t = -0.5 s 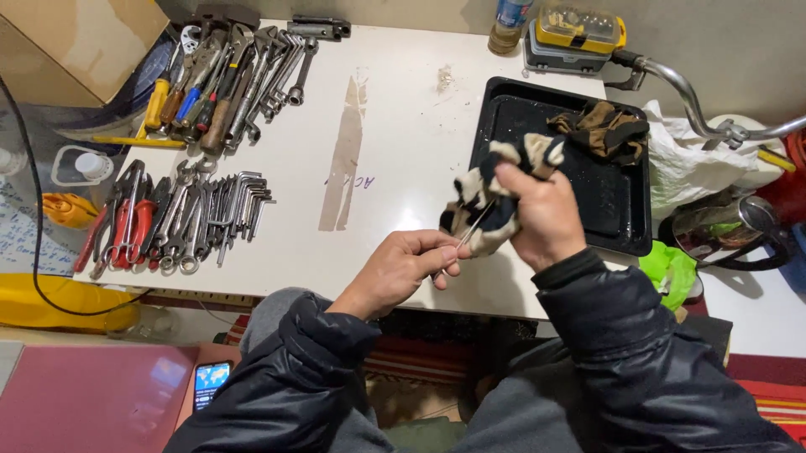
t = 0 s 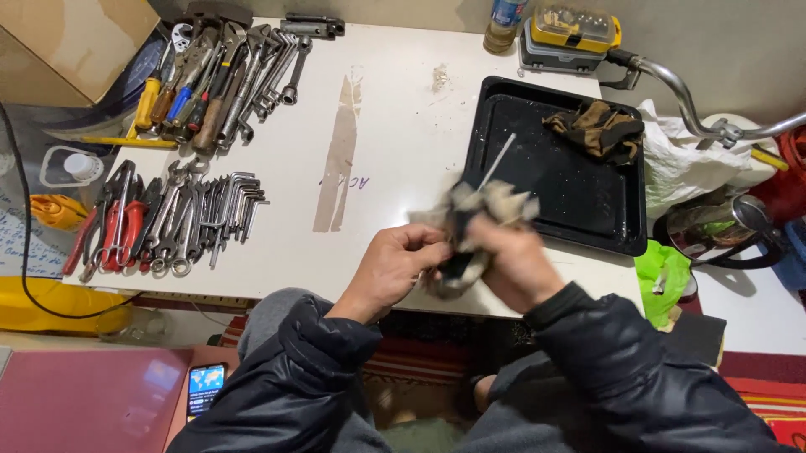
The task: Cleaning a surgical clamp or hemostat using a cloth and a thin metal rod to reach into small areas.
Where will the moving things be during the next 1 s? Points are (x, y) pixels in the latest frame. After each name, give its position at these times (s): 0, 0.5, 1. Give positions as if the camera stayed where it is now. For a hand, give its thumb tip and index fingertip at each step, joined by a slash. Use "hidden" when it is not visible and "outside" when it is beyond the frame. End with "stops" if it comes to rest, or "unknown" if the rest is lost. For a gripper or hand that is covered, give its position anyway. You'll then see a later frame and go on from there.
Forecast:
black and cream patterned cloth: (476, 229) (518, 201) (522, 201)
thin metal rod tool: (477, 191) (481, 223) (455, 215)
left hand: (449, 250)/(449, 245) (456, 266)/(460, 264) (445, 269)/(452, 274)
right hand: (480, 218)/(470, 198) (532, 178)/(515, 168) (555, 186)/(529, 169)

